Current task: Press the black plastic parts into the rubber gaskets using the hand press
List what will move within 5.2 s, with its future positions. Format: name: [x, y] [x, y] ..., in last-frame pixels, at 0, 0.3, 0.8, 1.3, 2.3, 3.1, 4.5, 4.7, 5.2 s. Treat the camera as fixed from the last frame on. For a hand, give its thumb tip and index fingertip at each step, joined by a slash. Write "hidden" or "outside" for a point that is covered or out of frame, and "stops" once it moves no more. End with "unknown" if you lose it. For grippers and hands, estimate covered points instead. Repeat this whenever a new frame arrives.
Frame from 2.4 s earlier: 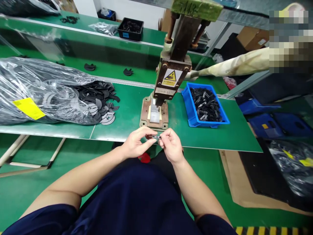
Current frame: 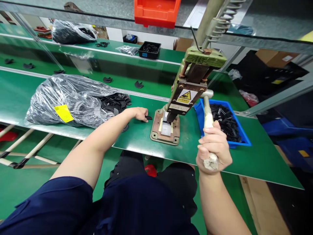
black crescent rubber gasket: [148, 118] [149, 120] [157, 120] [163, 120] [165, 125] [166, 122] stops
black crescent rubber gasket: hidden hidden hidden hidden hidden [123, 106] [162, 120] stops
left hand: [146, 123]/[146, 117] [147, 125]/[146, 120] [161, 117]/[156, 119] [170, 121]/[162, 119] [165, 120]/[164, 121] [122, 110]/[124, 107] [165, 120]/[161, 120] stops

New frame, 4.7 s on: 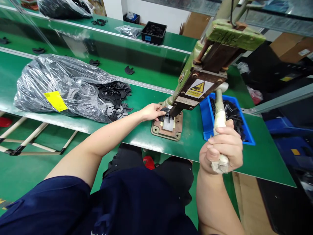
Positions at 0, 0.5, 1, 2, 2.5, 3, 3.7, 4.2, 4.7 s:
tape-wrapped press lever: [220, 121] [220, 121] [307, 79] outside stops
small black plastic clip: hidden hidden hidden [179, 149] [174, 144] hidden hidden hidden hidden
black crescent rubber gasket: [169, 117] [169, 117] [166, 118] [174, 151] [168, 146] [169, 141] [150, 76] stops
black crescent rubber gasket: [164, 113] [164, 115] [159, 118] [162, 151] [158, 145] [162, 147] [150, 79] stops
left hand: [168, 113]/[163, 114] [167, 115]/[164, 116] [166, 115]/[158, 117] [175, 146]/[166, 143] [168, 135]/[161, 132] [167, 140]/[161, 135] [156, 85]/[153, 87] [154, 105]/[152, 111] [155, 107]/[153, 112]
right hand: [211, 147]/[210, 149] [211, 149]/[208, 150] [289, 110]/outside [169, 146]/[171, 144] [169, 146]/[169, 141] [167, 147]/[166, 143] [195, 149]/[195, 144] [241, 130]/[242, 127] [242, 121]/[243, 122]

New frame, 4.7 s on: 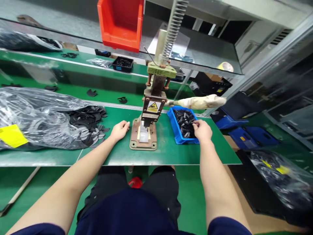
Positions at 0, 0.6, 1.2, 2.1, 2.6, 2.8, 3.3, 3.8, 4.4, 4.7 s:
tape-wrapped press lever: [197, 102] [197, 102] [197, 102] [198, 101] [179, 122] [172, 127] stops
small black plastic clip: [194, 123] [154, 147] [145, 150] [140, 128] hidden hidden hidden hidden hidden hidden
black crescent rubber gasket: hidden hidden hidden hidden hidden hidden hidden [106, 123] [117, 122] hidden
left hand: [130, 123]/[128, 128] [139, 146]/[138, 144] [145, 157]/[145, 150] [138, 129]/[138, 129] [141, 130]/[142, 131] [142, 130]/[143, 131] [100, 128]/[103, 123] [102, 127]/[107, 125] [113, 126]/[114, 125] [126, 125]/[129, 117]
right hand: [192, 123]/[194, 123] [156, 145]/[156, 147] [150, 148]/[150, 151] [213, 118]/[213, 103] [179, 131]/[180, 138] [168, 147]/[172, 153] [167, 149]/[169, 153] stops

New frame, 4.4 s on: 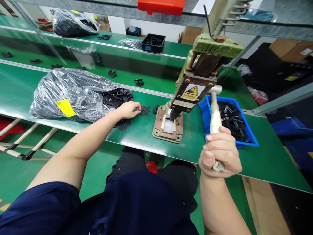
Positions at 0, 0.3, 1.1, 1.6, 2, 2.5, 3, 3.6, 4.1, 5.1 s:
black crescent rubber gasket: [156, 109] [152, 108] [150, 110] [149, 116] [156, 110] [167, 115] [167, 116] [167, 119] stops
black crescent rubber gasket: [145, 113] [145, 113] [145, 113] [145, 113] [145, 113] [145, 113] [145, 113] [145, 113] [145, 113] [157, 115]
black crescent rubber gasket: [143, 108] hidden hidden hidden hidden [137, 112] stops
left hand: [139, 112]/[140, 111] [151, 113]/[155, 105] [151, 115]/[153, 112] [147, 120]/[153, 113] [156, 111]/[154, 117] [171, 117]/[164, 118] [172, 120]/[168, 119] [173, 113]/[167, 118] [137, 114]/[141, 108] [161, 116]/[154, 115]

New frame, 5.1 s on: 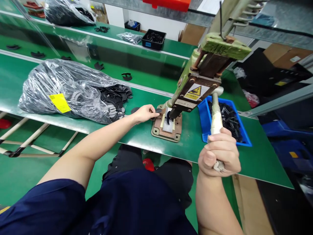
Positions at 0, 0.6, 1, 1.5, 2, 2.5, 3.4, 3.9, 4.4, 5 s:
tape-wrapped press lever: [217, 123] [215, 123] [215, 123] [215, 123] [214, 123] [214, 123] [215, 122] [281, 89] stops
small black plastic clip: hidden hidden hidden hidden hidden hidden hidden hidden [175, 147] [188, 158]
black crescent rubber gasket: [168, 117] [168, 117] [168, 117] [168, 117] [168, 117] [168, 117] [168, 117] [162, 125] [168, 146] [184, 160]
black crescent rubber gasket: [157, 114] [160, 112] [164, 116] [163, 117] [163, 116] [163, 116] [163, 117] [155, 124] [161, 145] [173, 157]
left hand: [161, 115]/[154, 113] [165, 110]/[164, 112] [171, 116]/[165, 116] [169, 116]/[164, 117] [167, 117]/[165, 116] [168, 117]/[165, 116] [168, 117]/[166, 117] [163, 122]/[156, 124] [172, 144]/[163, 142] [187, 156]/[174, 153]
right hand: [207, 151]/[207, 155] [205, 150]/[208, 155] [207, 151]/[208, 154] [207, 151]/[208, 154] [207, 151]/[208, 154] [209, 152]/[210, 156] [212, 151]/[211, 151] [191, 130]/[200, 121] [168, 146]/[168, 142] [176, 154]/[177, 154]

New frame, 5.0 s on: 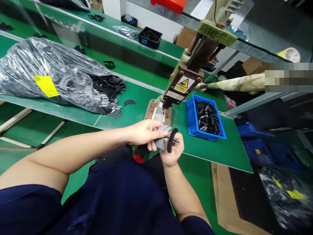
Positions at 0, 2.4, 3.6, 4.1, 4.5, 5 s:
black crescent rubber gasket: [172, 139] [139, 71] stops
black crescent rubber gasket: [162, 136] [139, 73] stops
left hand: [174, 136]/[163, 136] [138, 102]/[138, 98] [134, 110]/[134, 108] [134, 111]/[133, 108] [137, 114]/[136, 111] [136, 116]/[135, 112]

